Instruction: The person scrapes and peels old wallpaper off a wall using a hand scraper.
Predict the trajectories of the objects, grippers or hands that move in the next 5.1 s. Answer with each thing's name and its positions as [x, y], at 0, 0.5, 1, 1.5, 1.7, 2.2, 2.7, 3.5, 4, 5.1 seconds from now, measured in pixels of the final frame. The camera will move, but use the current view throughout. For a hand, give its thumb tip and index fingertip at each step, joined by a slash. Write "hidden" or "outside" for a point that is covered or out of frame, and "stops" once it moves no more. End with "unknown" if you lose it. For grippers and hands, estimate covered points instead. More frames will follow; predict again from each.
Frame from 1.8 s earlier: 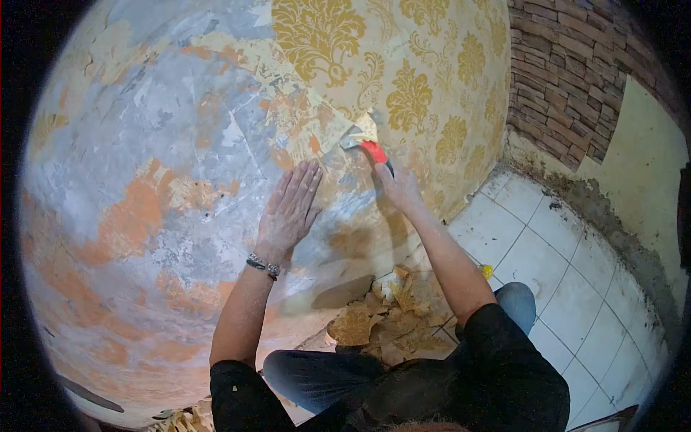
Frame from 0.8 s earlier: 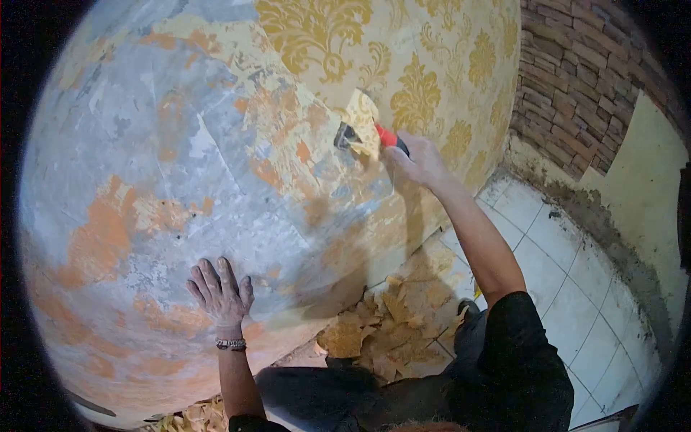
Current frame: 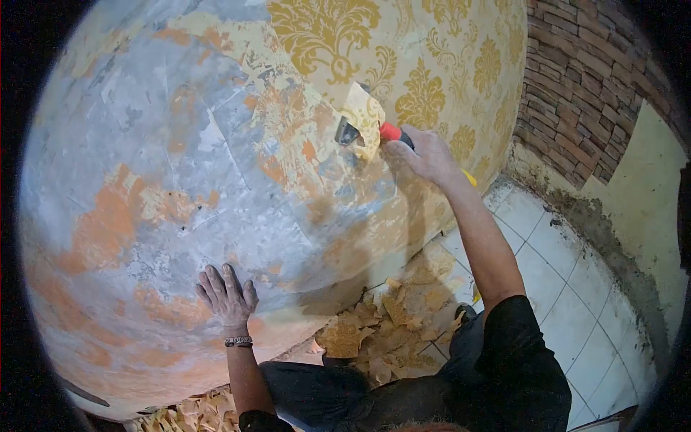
red and yellow hand scraper: [396, 134] [408, 134] [399, 125] [401, 121] [413, 117] [416, 89] [402, 89] [403, 74] [406, 93] [390, 44]
strip of gold patterned wallpaper: [343, 73] [343, 73] [343, 73] [343, 73] [343, 73] [343, 73] [342, 76] [343, 75] [343, 77] [330, 62]
right hand: [394, 146]/[408, 142] [395, 145]/[409, 140] [388, 135]/[400, 132] [401, 130]/[409, 126] [420, 122]/[427, 121] [415, 95]/[427, 94] [401, 98]/[415, 96] [400, 86]/[418, 85] [396, 102]/[417, 102] [374, 54]/[394, 55]

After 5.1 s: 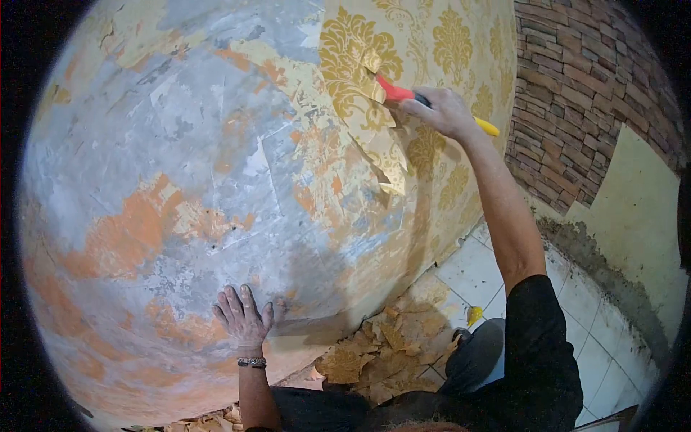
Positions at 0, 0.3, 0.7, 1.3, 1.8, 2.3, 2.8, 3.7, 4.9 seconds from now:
red and yellow hand scraper: [410, 96] [406, 92] [394, 117] [396, 71] [324, 159] [479, 127] [413, 164] [421, 164] [397, 170]
strip of gold patterned wallpaper: [363, 108] [364, 106] [362, 80] [358, 68] [334, 99] [371, 89] [371, 89] [380, 99] [217, 362]
left hand: [266, 303]/[242, 285] [265, 303]/[241, 286] [265, 304]/[242, 286] [265, 305]/[242, 287] [265, 306]/[241, 287] [264, 305]/[241, 287] [329, 247]/[301, 210] [375, 177]/[345, 162] [196, 347]/[194, 343]
right hand: [399, 105]/[411, 105] [388, 100]/[404, 104] [392, 119]/[398, 124] [382, 72]/[384, 67] [363, 144]/[363, 127] [463, 134]/[466, 140] [393, 169]/[385, 162] [405, 170]/[417, 165] [400, 186]/[399, 165]

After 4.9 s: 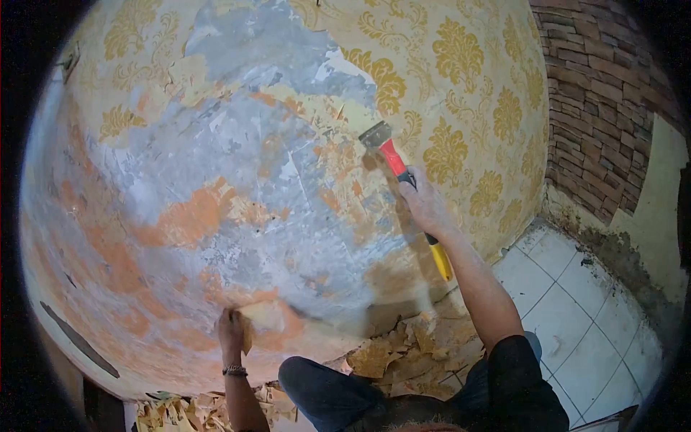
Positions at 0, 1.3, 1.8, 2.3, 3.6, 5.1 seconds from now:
red and yellow hand scraper: [403, 175] [361, 153] [356, 136] [352, 137] [326, 195] [320, 138]
left hand: [234, 313]/[234, 310] [269, 310]/[274, 305] [318, 315]/[316, 308] [319, 315]/[317, 309] [329, 306]/[325, 290] [341, 228]/[350, 235]
right hand: [404, 188]/[406, 170] [367, 186]/[359, 155] [366, 170]/[357, 139] [361, 172]/[354, 140] [321, 199]/[322, 165] [309, 136]/[315, 102]

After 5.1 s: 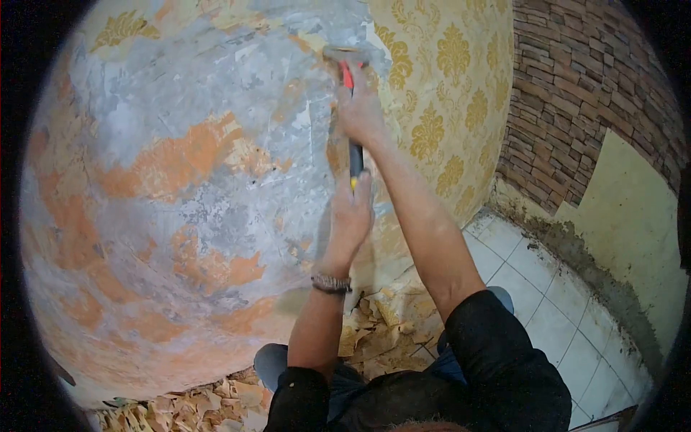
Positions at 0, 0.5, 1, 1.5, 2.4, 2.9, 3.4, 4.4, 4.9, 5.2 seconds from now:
red and yellow hand scraper: [350, 92] [329, 118] [322, 99] [357, 146] [373, 127] [363, 150] [373, 138] [370, 158] [379, 130] [377, 120]
left hand: [364, 176]/[366, 185] [351, 200]/[354, 204] [341, 184]/[345, 185] [368, 220]/[366, 221] [383, 201]/[383, 203] [379, 222]/[381, 224] [385, 210]/[385, 217] [383, 226]/[382, 230] [379, 213]/[376, 209] [379, 196]/[377, 199]
right hand: [342, 86]/[351, 59] [321, 114]/[328, 86] [316, 95]/[324, 65] [351, 144]/[362, 115] [369, 124]/[378, 97] [358, 146]/[368, 115] [368, 137]/[376, 108] [364, 157]/[373, 129] [373, 134]/[383, 111] [372, 123]/[382, 98]

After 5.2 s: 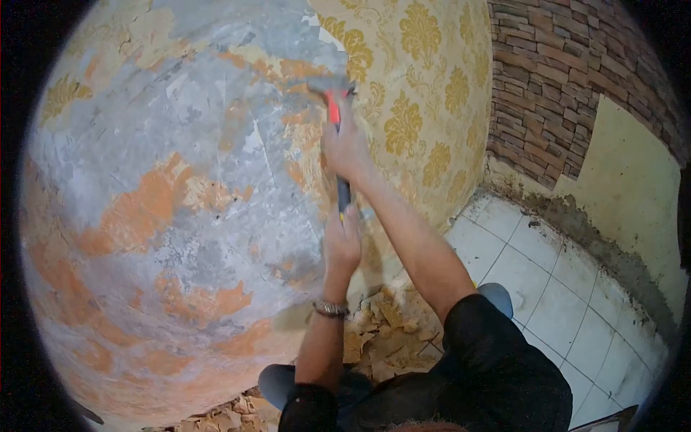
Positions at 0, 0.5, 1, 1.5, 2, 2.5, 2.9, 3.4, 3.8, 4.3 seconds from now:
red and yellow hand scraper: [336, 125] [310, 116] [332, 193] [332, 228] [331, 189] [328, 208] [324, 209] [316, 206] [325, 153] [315, 226]
left hand: [350, 210]/[351, 212] [338, 202]/[343, 207] [355, 260]/[359, 263] [357, 282]/[359, 282] [348, 253]/[346, 249] [357, 272]/[362, 276] [346, 270]/[346, 270] [332, 271]/[327, 272] [336, 229]/[333, 223] [345, 282]/[348, 280]
right hand: [330, 130]/[339, 98] [305, 117]/[310, 80] [325, 196]/[332, 159] [327, 230]/[332, 197] [323, 189]/[330, 156] [321, 209]/[327, 172] [316, 208]/[325, 172] [309, 203]/[322, 167] [316, 153]/[335, 115] [308, 228]/[312, 195]

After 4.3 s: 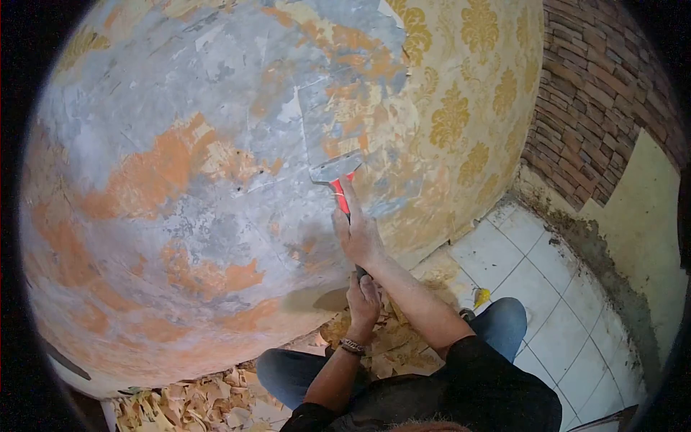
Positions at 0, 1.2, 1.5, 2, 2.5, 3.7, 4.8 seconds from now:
red and yellow hand scraper: [345, 212] [349, 232] [350, 237] [365, 198] [355, 231] [387, 175] [406, 184]
left hand: [367, 275]/[370, 273] [365, 290]/[364, 291] [358, 295]/[357, 295] [364, 268]/[362, 268] [358, 292]/[357, 292] [381, 246]/[381, 253] [408, 246]/[405, 248]
right hand: [338, 214]/[347, 178] [344, 236]/[355, 205] [342, 236]/[355, 208] [357, 199]/[374, 169] [347, 231]/[360, 201] [380, 169]/[401, 137] [398, 183]/[411, 156]

